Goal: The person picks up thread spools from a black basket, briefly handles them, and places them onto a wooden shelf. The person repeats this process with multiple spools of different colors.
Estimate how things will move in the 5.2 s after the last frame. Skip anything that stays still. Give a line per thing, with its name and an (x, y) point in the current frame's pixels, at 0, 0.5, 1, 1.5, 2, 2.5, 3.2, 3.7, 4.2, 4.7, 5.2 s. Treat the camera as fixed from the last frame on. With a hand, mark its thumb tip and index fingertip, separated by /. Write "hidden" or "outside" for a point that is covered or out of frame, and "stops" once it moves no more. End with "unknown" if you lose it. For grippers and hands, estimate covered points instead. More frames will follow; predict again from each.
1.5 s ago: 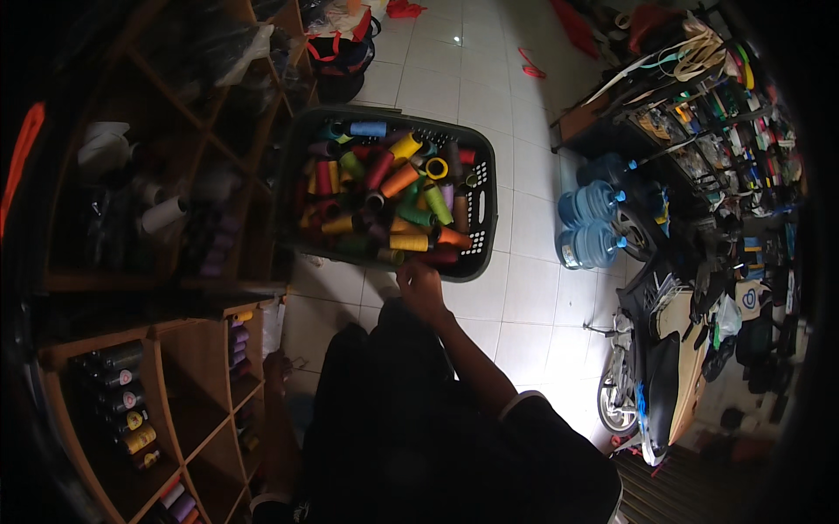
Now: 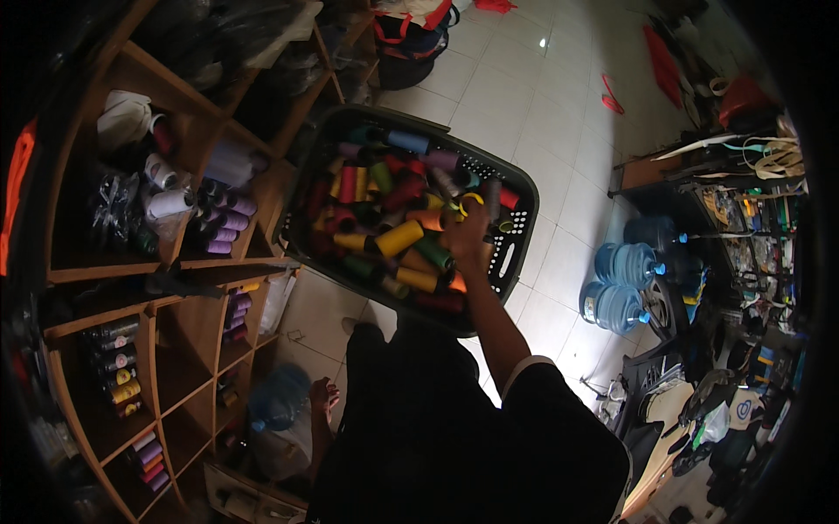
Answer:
dark gray thread spool with black core: (492, 196) (488, 186) (454, 220) (347, 278) (298, 288) (287, 282) (291, 303) (287, 309) (282, 323) (278, 318) (279, 317)
left hand: (327, 379)/(330, 381) (333, 383)/(336, 385) (314, 330)/(316, 327) (344, 323)/(340, 292) (335, 320)/(301, 283) (308, 323)/(288, 288) (337, 330)/(279, 322) (338, 327)/(274, 309) (323, 335)/(273, 329) (314, 334)/(263, 333) (316, 331)/(265, 311)
right hand: (448, 211)/(463, 199) (485, 186)/(498, 177) (481, 214)/(494, 206) (385, 285)/(393, 256) (357, 310)/(360, 299) (452, 220)/(455, 218) (315, 316)/(313, 278) (316, 295)/(315, 292) (317, 316)/(304, 308) (317, 322)/(322, 314) (311, 309)/(317, 302)

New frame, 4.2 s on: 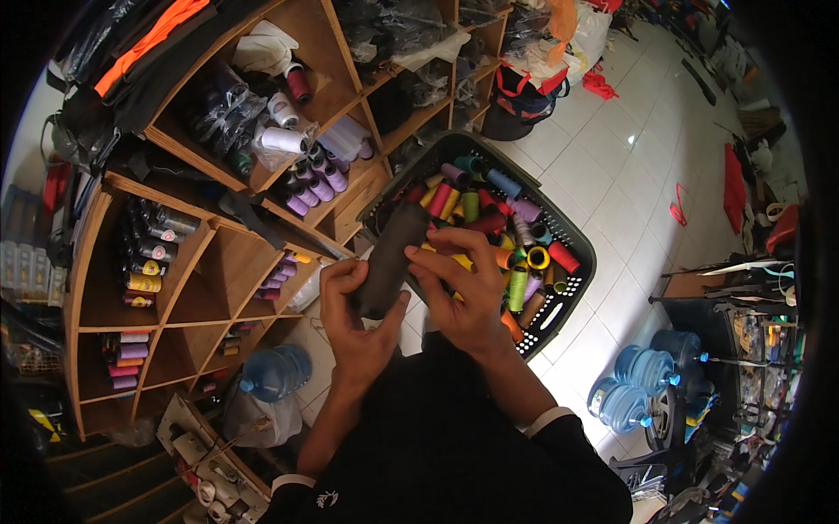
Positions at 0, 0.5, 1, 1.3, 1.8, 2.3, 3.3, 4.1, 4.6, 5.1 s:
dark gray thread spool with black core: (391, 259) (387, 255) (390, 253) (377, 246) (310, 301) (226, 425) (146, 455) (107, 398) (108, 377) (107, 377)
left hand: (401, 297)/(366, 269) (399, 290)/(360, 266) (401, 288)/(364, 253) (392, 289)/(355, 252) (336, 330)/(310, 299) (253, 428)/(235, 412) (159, 454)/(150, 455) (117, 399)/(110, 397) (108, 374)/(105, 373) (107, 376)/(106, 375)
right hand: (418, 270)/(417, 254) (423, 269)/(432, 264) (418, 260)/(423, 258) (401, 254)/(409, 246) (332, 310)/(319, 270) (245, 424)/(229, 404) (161, 460)/(148, 445) (105, 405)/(107, 392) (98, 373)/(104, 364) (99, 374)/(105, 364)

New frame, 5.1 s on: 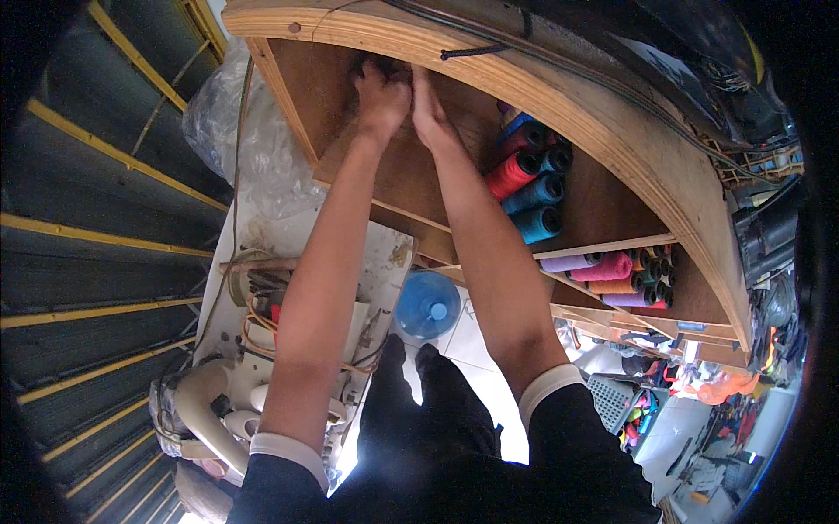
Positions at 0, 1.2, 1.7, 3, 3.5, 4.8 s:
gray thread spool with lime green core: (606, 470) (606, 470) (606, 470) (606, 470) (604, 468) (682, 465)
left hand: (401, 72)/(377, 58) (382, 103)/(389, 100) (451, 359)/(434, 358) (556, 365)/(551, 364) (485, 375)/(476, 377) (678, 452)/(677, 445)
right hand: (418, 57)/(409, 56) (425, 100)/(401, 95) (446, 390)/(446, 376) (567, 464)/(571, 462) (596, 464)/(596, 465) (658, 470)/(664, 465)

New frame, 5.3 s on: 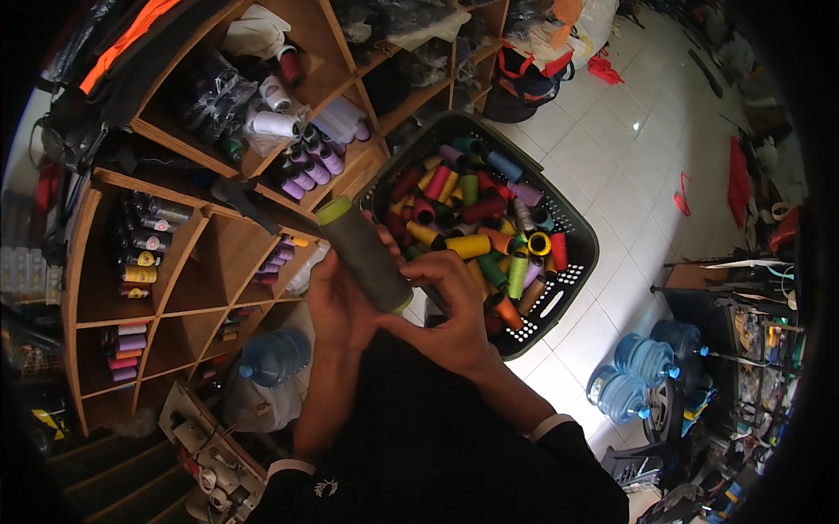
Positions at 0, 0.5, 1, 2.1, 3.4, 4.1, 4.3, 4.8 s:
gray thread spool with lime green core: (364, 255) (364, 256) (348, 267) (353, 268) (372, 270) (355, 280) (347, 270) (362, 264)
left hand: (324, 255)/(364, 214) (326, 256)/(355, 210) (312, 268)/(336, 216) (350, 250)/(327, 220) (333, 250)/(360, 229) (364, 272)/(341, 242) (361, 259)/(332, 234) (349, 253)/(351, 224)
right hand: (383, 320)/(406, 266) (392, 305)/(403, 262) (391, 302)/(396, 287) (422, 281)/(427, 278) (388, 305)/(397, 273) (406, 290)/(412, 289) stops

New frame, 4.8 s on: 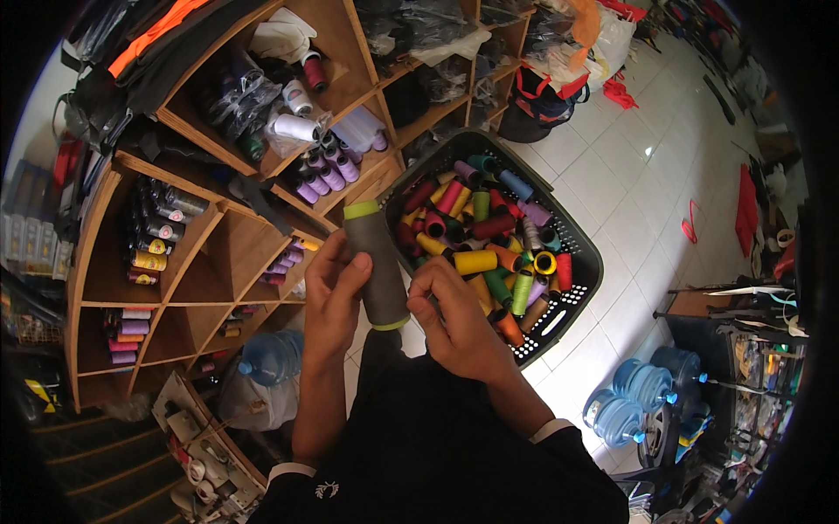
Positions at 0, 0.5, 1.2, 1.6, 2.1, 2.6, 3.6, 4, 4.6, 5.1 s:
gray thread spool with lime green core: (376, 265) (381, 254) (372, 260) (361, 254) (374, 259) (385, 246) (227, 367) (199, 443) (158, 435) (121, 400)
left hand: (363, 255)/(367, 229) (356, 249)/(369, 220) (345, 259)/(352, 221) (348, 262)/(333, 223) (383, 282)/(342, 244) (364, 257)/(368, 224) (242, 389)/(221, 368) (212, 453)/(196, 443) (164, 442)/(159, 442) (126, 405)/(122, 407)
right hand: (412, 300)/(418, 299) (409, 293)/(412, 267) (412, 286)/(414, 269) (412, 301)/(412, 289) (422, 288)/(425, 282) (403, 296)/(422, 263) (251, 381)/(240, 361) (210, 445)/(198, 438) (167, 438)/(156, 430) (124, 404)/(123, 394)

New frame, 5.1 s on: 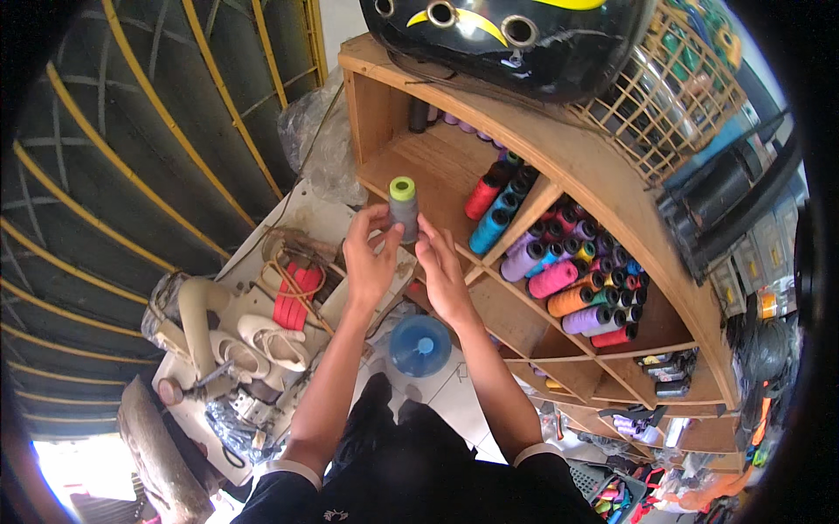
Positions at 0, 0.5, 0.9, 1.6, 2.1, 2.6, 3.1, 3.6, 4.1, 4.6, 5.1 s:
gray thread spool with lime green core: (404, 210) (413, 134) (415, 121) (414, 120) (415, 127) (415, 127) hidden hidden hidden hidden hidden
left hand: (401, 228)/(389, 210) (409, 161)/(400, 132) (418, 146)/(405, 123) (416, 144)/(415, 131) (415, 152)/(415, 134) (423, 305)/(425, 304) (389, 393)/(384, 390) (427, 411)/(424, 413) (518, 458)/(513, 454) (456, 457)/(450, 457) (519, 487)/(515, 487)
right hand: (422, 244)/(421, 218) (436, 142)/(422, 142) (438, 125)/(425, 130) (433, 130)/(429, 132) (432, 143)/(430, 140) (417, 365)/(419, 364) (453, 494)/(448, 496) outside outside outside outside

